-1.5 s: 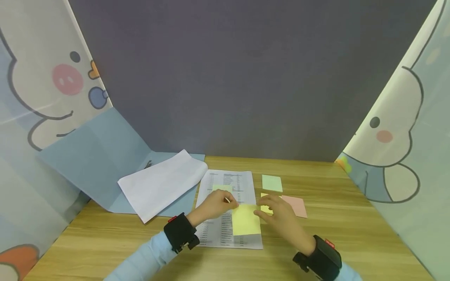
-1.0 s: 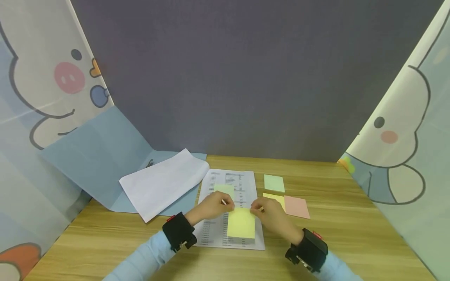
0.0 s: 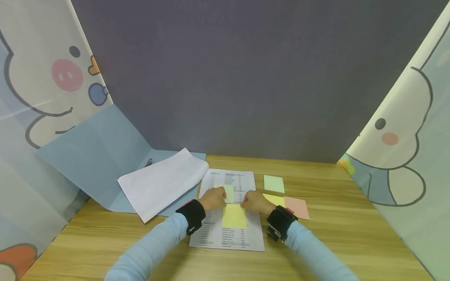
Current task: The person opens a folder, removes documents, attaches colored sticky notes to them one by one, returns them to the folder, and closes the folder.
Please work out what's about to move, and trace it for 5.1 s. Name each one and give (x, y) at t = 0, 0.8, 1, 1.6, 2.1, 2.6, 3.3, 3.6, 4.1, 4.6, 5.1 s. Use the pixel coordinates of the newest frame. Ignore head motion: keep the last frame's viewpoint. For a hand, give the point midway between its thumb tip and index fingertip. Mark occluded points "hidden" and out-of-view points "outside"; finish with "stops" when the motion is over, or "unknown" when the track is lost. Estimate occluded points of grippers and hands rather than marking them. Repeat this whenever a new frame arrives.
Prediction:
right hand: (244, 212) (245, 210) (246, 210) (246, 209) (245, 209) (244, 209) (243, 209) (240, 208) (237, 206) (243, 207) (243, 209)

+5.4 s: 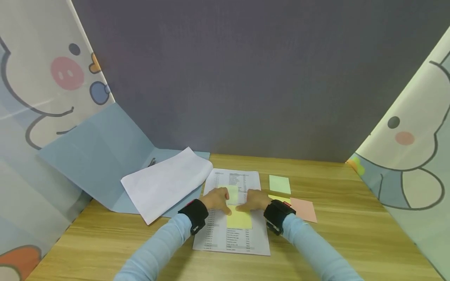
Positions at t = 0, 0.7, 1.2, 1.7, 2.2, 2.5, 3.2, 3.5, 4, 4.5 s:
left hand: (229, 211) (228, 211) (230, 210) (228, 208) (227, 209) (228, 210) (228, 212) (227, 213) (230, 232) (229, 240)
right hand: (241, 210) (241, 209) (248, 211) (248, 208) (250, 208) (248, 210) (243, 205) (248, 214) (263, 197) (266, 203)

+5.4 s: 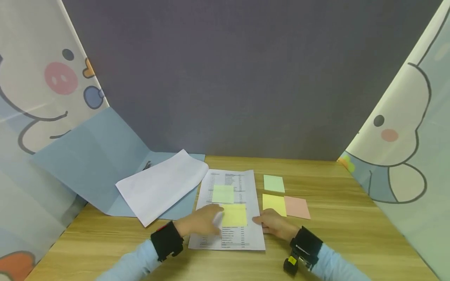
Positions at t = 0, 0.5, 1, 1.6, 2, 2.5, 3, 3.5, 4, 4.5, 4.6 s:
left hand: (218, 222) (135, 177) (123, 184) (141, 171) (182, 172) (233, 205) (243, 221) (210, 226) (182, 212) (168, 214) (172, 216)

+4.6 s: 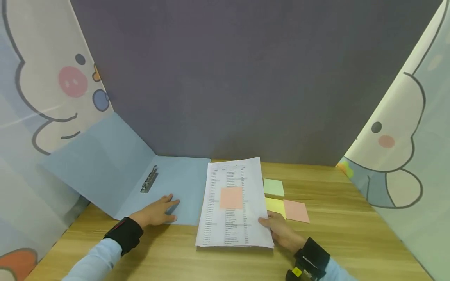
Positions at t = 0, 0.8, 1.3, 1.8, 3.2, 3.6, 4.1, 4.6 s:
stapled printed document: (234, 202) (237, 193) (235, 199) (239, 202) (234, 211) stops
blue folder: (140, 185) (177, 202) (186, 207) (190, 208) stops
left hand: (174, 215) (225, 245) (230, 255) (190, 254) (198, 257) stops
right hand: (258, 221) (259, 211) (257, 214) (263, 217) (258, 223) (254, 212) (230, 211) unknown

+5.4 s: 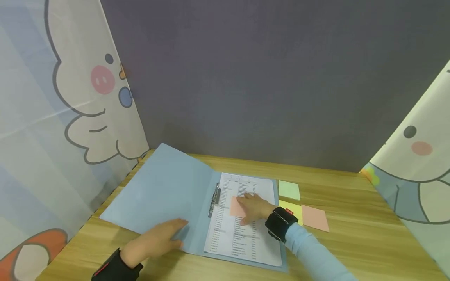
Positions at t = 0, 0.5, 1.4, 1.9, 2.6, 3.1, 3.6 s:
left hand: (183, 240) (191, 219) (216, 183) (216, 184) (210, 201) (209, 201) unknown

